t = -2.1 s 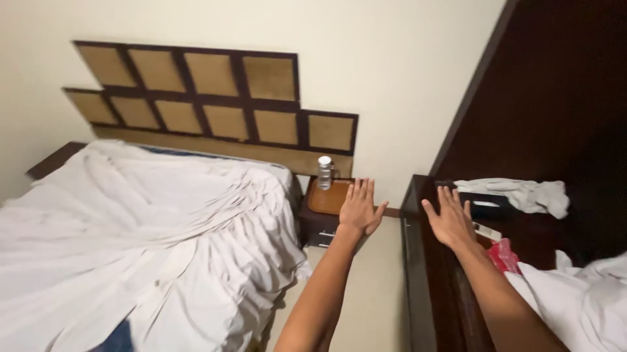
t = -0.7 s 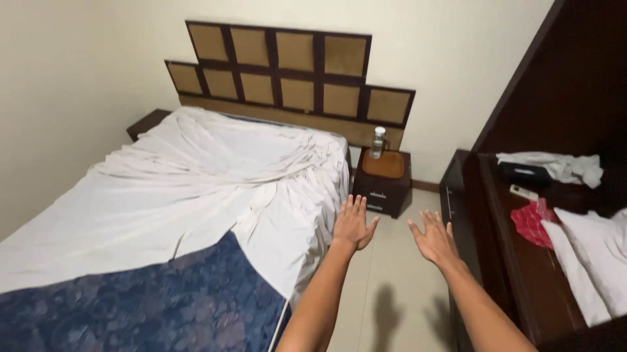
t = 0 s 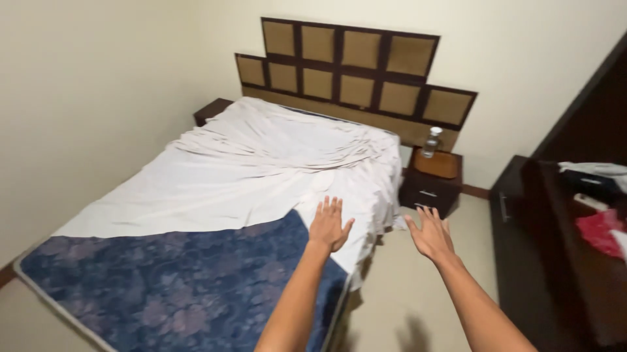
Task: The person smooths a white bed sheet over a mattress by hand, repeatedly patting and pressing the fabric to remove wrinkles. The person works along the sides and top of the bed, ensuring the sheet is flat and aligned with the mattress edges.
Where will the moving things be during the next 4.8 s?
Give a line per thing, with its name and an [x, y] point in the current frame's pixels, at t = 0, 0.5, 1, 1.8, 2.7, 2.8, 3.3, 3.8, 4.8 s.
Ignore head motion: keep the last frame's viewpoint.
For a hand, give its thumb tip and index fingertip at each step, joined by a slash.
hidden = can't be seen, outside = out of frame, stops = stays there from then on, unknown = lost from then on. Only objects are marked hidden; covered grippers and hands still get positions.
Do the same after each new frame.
left hand: [354, 219]/[339, 197] [282, 226]/[273, 204] [266, 227]/[263, 204] [213, 241]/[218, 216] [54, 210]/[64, 190] [44, 204]/[55, 184] [39, 170]/[44, 156] [21, 147]/[29, 135] [47, 127]/[56, 120]
right hand: [406, 217]/[420, 205] [317, 223]/[338, 208] [304, 232]/[331, 220] [234, 262]/[266, 253] [76, 209]/[111, 199] [69, 200]/[102, 189] [55, 163]/[83, 153] [41, 146]/[68, 139] [80, 136]/[101, 133]

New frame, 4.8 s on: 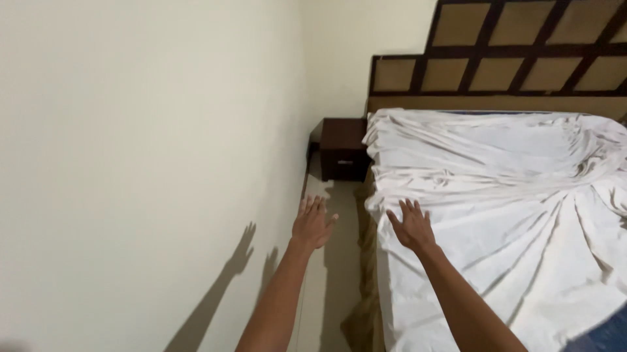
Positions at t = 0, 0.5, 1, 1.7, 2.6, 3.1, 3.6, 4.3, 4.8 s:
white bed sheet: [500, 210] [500, 210] [500, 210] [500, 210] [457, 170] [462, 170] [463, 169] [460, 161] [458, 159]
left hand: [337, 217]/[323, 198] [356, 176]/[344, 163] [360, 172]/[353, 163] [397, 156]/[396, 147] [402, 151]/[400, 141] [398, 155]/[397, 145] [396, 159]/[394, 149] [416, 145]/[413, 135] [419, 144]/[417, 135]
right hand: [388, 216]/[402, 203] [402, 182]/[415, 174] [400, 181]/[413, 175] [405, 162]/[415, 158] [407, 152]/[420, 147] [404, 155]/[417, 151] [401, 158]/[414, 153] [419, 146]/[431, 142] [422, 146]/[433, 141]

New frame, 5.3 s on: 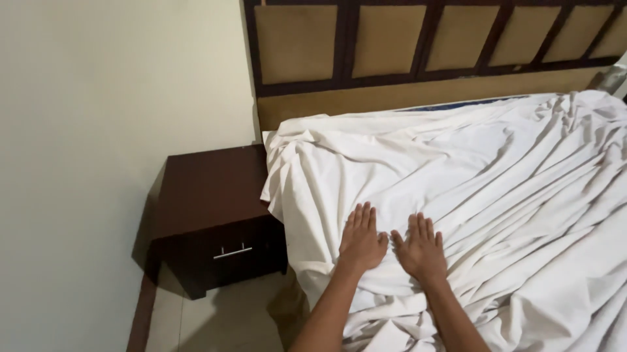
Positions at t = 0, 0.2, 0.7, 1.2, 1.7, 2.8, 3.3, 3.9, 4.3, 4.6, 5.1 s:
white bed sheet: [465, 220] [471, 223] [480, 240] [471, 240] [450, 221] [483, 247] [476, 248] [443, 216] [403, 203] [414, 206] [425, 216]
left hand: [384, 235]/[371, 208] [378, 246]/[363, 220] [374, 265]/[358, 236] [373, 260]/[352, 226] [368, 228]/[352, 200] [370, 269]/[353, 236] [370, 278]/[353, 244] [372, 210]/[359, 188] [364, 171]/[346, 152] [368, 178]/[351, 160] [369, 196]/[353, 176]
right hand: [393, 233]/[415, 215] [386, 246]/[408, 227] [382, 264]/[408, 244] [383, 253]/[410, 233] [372, 224]/[398, 204] [378, 266]/[404, 241] [378, 272]/[406, 246] [388, 208]/[404, 194] [395, 162]/[401, 153] [380, 182]/[393, 165] [381, 196]/[395, 182]

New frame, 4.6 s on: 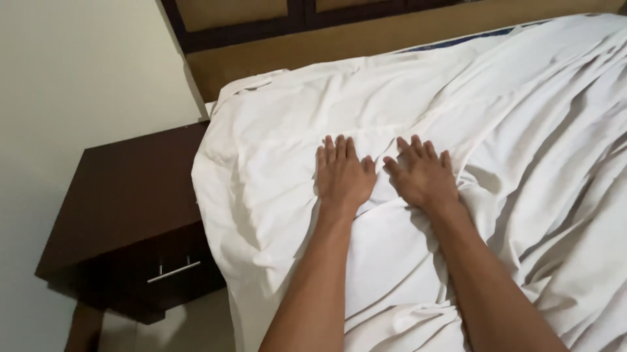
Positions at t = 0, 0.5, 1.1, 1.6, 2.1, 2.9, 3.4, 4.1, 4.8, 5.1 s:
white bed sheet: [436, 191] [456, 207] [470, 223] [472, 221] [461, 204] [405, 162] [395, 151] [405, 143] [407, 142] [405, 146]
left hand: [369, 158]/[344, 135] [372, 184]/[348, 157] [369, 204]/[345, 172] [375, 219]/[349, 184] [372, 216]/[349, 182] [316, 116]/[318, 96] [316, 111]/[307, 95] [306, 106]/[292, 91] [338, 87]/[322, 71] [338, 94]/[325, 87]
right hand: [386, 162]/[404, 136] [389, 183]/[408, 160] [394, 202]/[415, 173] [398, 219]/[422, 185] [397, 210]/[419, 181] [318, 104]/[341, 88] [327, 105]/[350, 92] [314, 105]/[336, 92] [345, 88]/[365, 76] [345, 95]/[368, 80]

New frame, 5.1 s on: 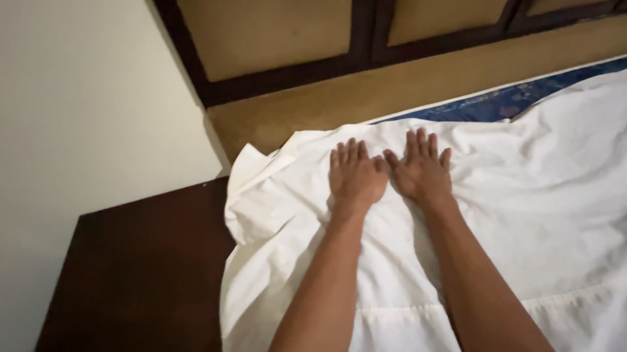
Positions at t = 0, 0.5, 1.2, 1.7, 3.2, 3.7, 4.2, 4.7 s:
white bed sheet: [460, 230] [462, 229] [470, 223] [471, 225] [448, 235] [442, 211] [438, 215] [440, 220]
left hand: [375, 155]/[358, 138] [375, 153]/[356, 138] [356, 153]/[329, 135] [356, 158]/[329, 138] [268, 212]/[255, 185] [346, 172]/[332, 149] stops
right hand: [384, 154]/[413, 130] [380, 149]/[408, 125] [375, 153]/[402, 123] [371, 157]/[400, 128] [316, 193]/[341, 163] [352, 165]/[373, 142] [348, 161]/[369, 137] [347, 161]/[368, 138]

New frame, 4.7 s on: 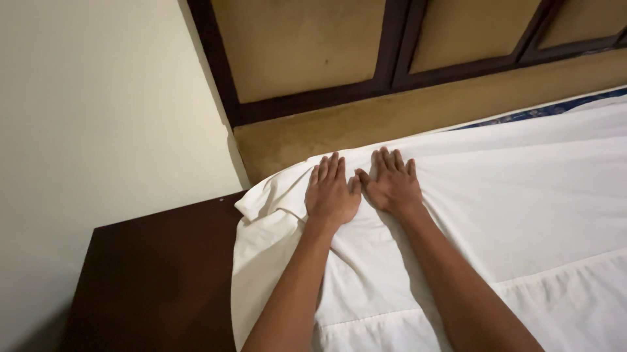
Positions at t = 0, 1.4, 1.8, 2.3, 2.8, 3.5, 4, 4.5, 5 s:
white bed sheet: [456, 235] [496, 248] [498, 256] [498, 258] [499, 257] [537, 291] stops
left hand: [358, 178]/[340, 157] [381, 231]/[356, 206] [378, 238]/[351, 211] [373, 244]/[338, 214] [376, 249]/[344, 219] [348, 220]/[324, 187] [243, 260]/[210, 192] unknown
right hand: [360, 171]/[379, 149] [384, 226]/[417, 200] [379, 238]/[422, 211] [377, 242]/[418, 215] [378, 242]/[421, 214] [388, 238]/[426, 206] [418, 261]/[487, 170] unknown

